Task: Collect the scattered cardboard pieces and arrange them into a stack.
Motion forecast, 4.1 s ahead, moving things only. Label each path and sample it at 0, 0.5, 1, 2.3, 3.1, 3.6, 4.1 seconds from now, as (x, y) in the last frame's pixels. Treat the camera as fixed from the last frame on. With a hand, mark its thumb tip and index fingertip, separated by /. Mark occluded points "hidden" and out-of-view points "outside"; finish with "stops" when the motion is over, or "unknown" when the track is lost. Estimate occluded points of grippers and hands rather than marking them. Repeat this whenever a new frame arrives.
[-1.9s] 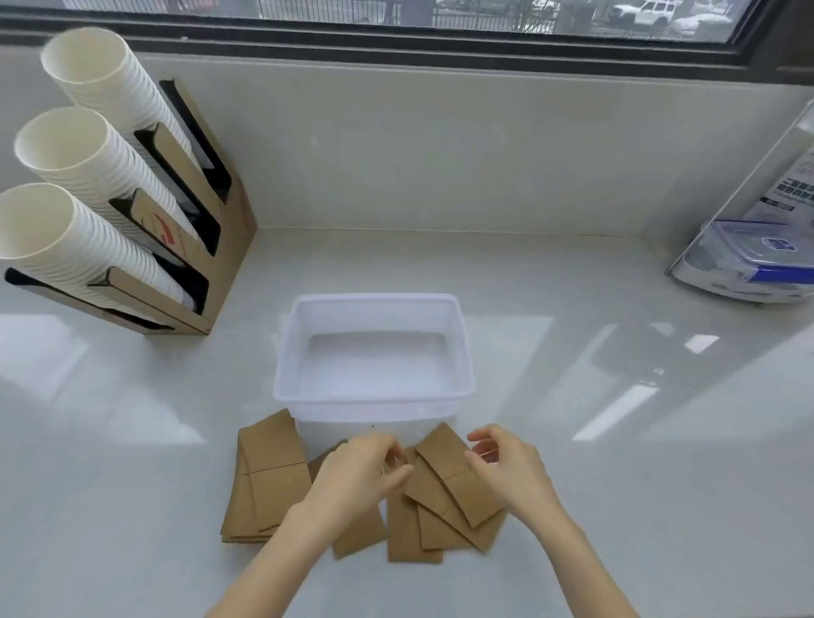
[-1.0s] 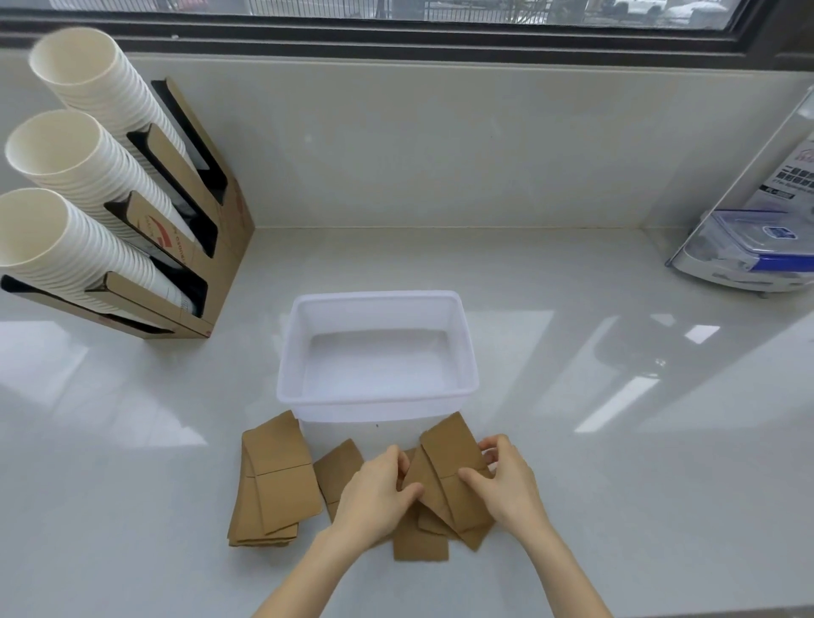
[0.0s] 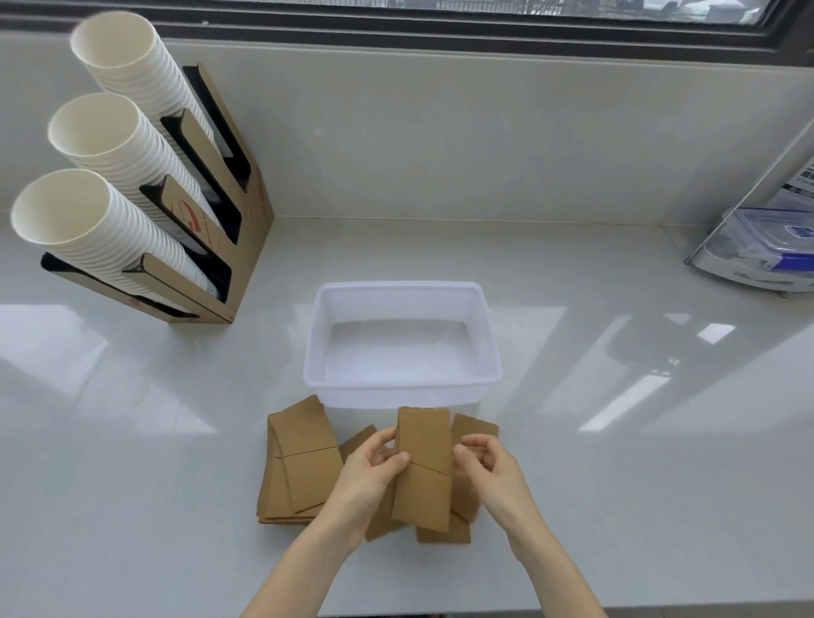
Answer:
small bunch of brown cardboard sleeves: (424, 468) (410, 464) (411, 467) (400, 465) (396, 466) (408, 461) (371, 446)
brown cardboard sleeve: (446, 529) (446, 529) (446, 529) (437, 487) (437, 452) (401, 460) hidden
left hand: (410, 450)/(412, 429) (395, 449)/(393, 425) (393, 450)/(391, 425) (387, 449)/(387, 426) (384, 449)/(387, 430) (397, 437)/(407, 428) (365, 426)/(374, 415)
right hand: (457, 445)/(459, 437) (447, 457)/(494, 447) (496, 449)/(489, 443) (425, 477)/(464, 458) (457, 436)/(459, 427) (424, 439)/(431, 441) (416, 439)/(414, 441)

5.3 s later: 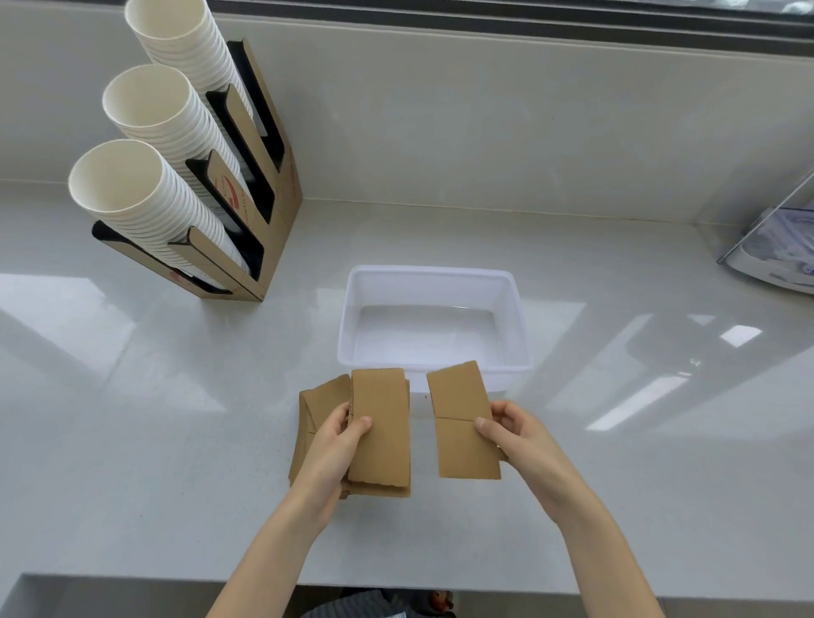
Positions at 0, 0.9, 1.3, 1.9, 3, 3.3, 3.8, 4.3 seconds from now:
small bunch of brown cardboard sleeves: (380, 431) (400, 432) (399, 428) (389, 416) (340, 429) (338, 431) (335, 434) (330, 441)
brown cardboard sleeve: (464, 420) (400, 429) hidden hidden hidden hidden hidden hidden
thick pile of brown cardboard sleeves: (318, 427) (318, 427) (318, 427) (318, 427) (318, 427) (318, 427) (294, 454) (296, 465)
left hand: (370, 412)/(383, 402) (395, 411)/(404, 401) (393, 407)/(399, 395) (357, 388)/(362, 381) (316, 389)/(319, 370) (321, 388)/(319, 366) (325, 388)/(321, 385) (310, 406)/(303, 415)
right hand: (474, 420)/(464, 413) (406, 427)/(423, 402) (405, 425)/(421, 399) (409, 442)/(407, 428) (349, 449)/(360, 429) (339, 453)/(350, 448) (335, 461)/(332, 460) (343, 464)/(348, 460)

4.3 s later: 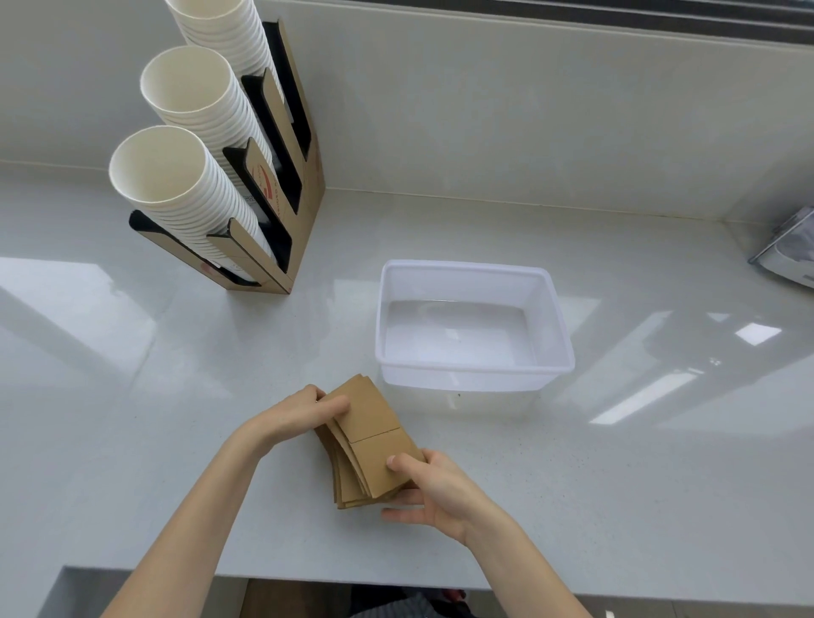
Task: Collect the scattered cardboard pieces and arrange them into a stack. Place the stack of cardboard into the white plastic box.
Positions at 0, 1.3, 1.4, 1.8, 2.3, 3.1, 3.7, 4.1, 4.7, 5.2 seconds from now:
small bunch of brown cardboard sleeves: (370, 440) (463, 429) (464, 429) (462, 431) (464, 432) (463, 427) (490, 395) (481, 345) (459, 318) (462, 318)
left hand: (353, 405)/(340, 412) (434, 461)/(432, 397) (444, 462)/(429, 389) (458, 467)/(429, 392) (445, 462)/(429, 390) (448, 459)/(419, 390) (465, 416)/(449, 372) (455, 333)/(450, 323) (433, 292)/(440, 288) (443, 278)/(438, 284)
right hand: (385, 463)/(385, 458) (492, 461)/(498, 397) (490, 464)/(501, 396) (489, 423)/(501, 394) (488, 465)/(503, 397) (488, 460)/(498, 401) (520, 416)/(505, 370) (505, 361)/(516, 319) (494, 305)/(468, 327) (459, 293)/(441, 315)

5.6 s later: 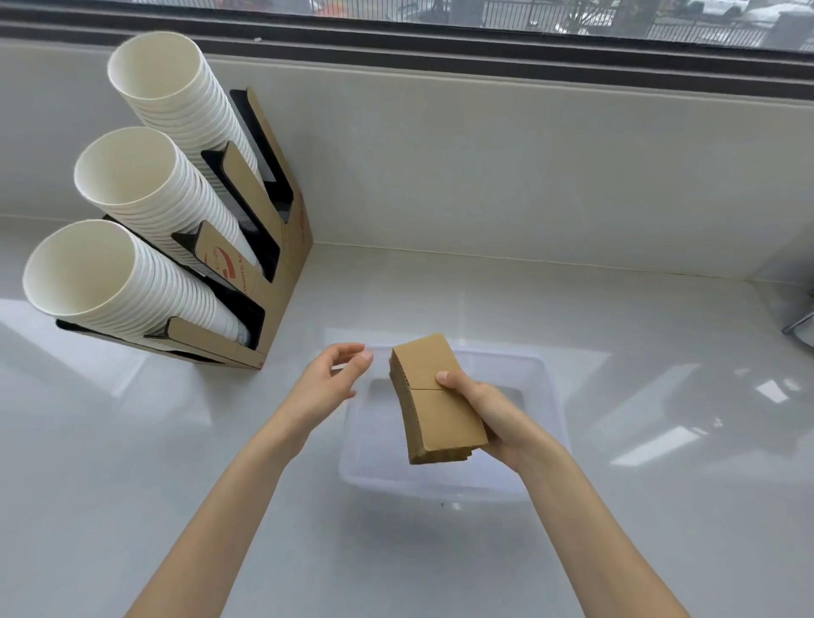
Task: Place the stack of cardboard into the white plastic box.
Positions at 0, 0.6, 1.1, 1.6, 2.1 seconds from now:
small bunch of brown cardboard sleeves: (436, 399) (401, 412) (389, 415) (386, 417) (379, 416)
left hand: (363, 349)/(363, 344) (354, 387)/(354, 368) stops
right hand: (434, 377)/(428, 400) (395, 393)/(399, 410) (381, 385)/(397, 405) (405, 398)/(396, 410) (397, 410)/(399, 421)

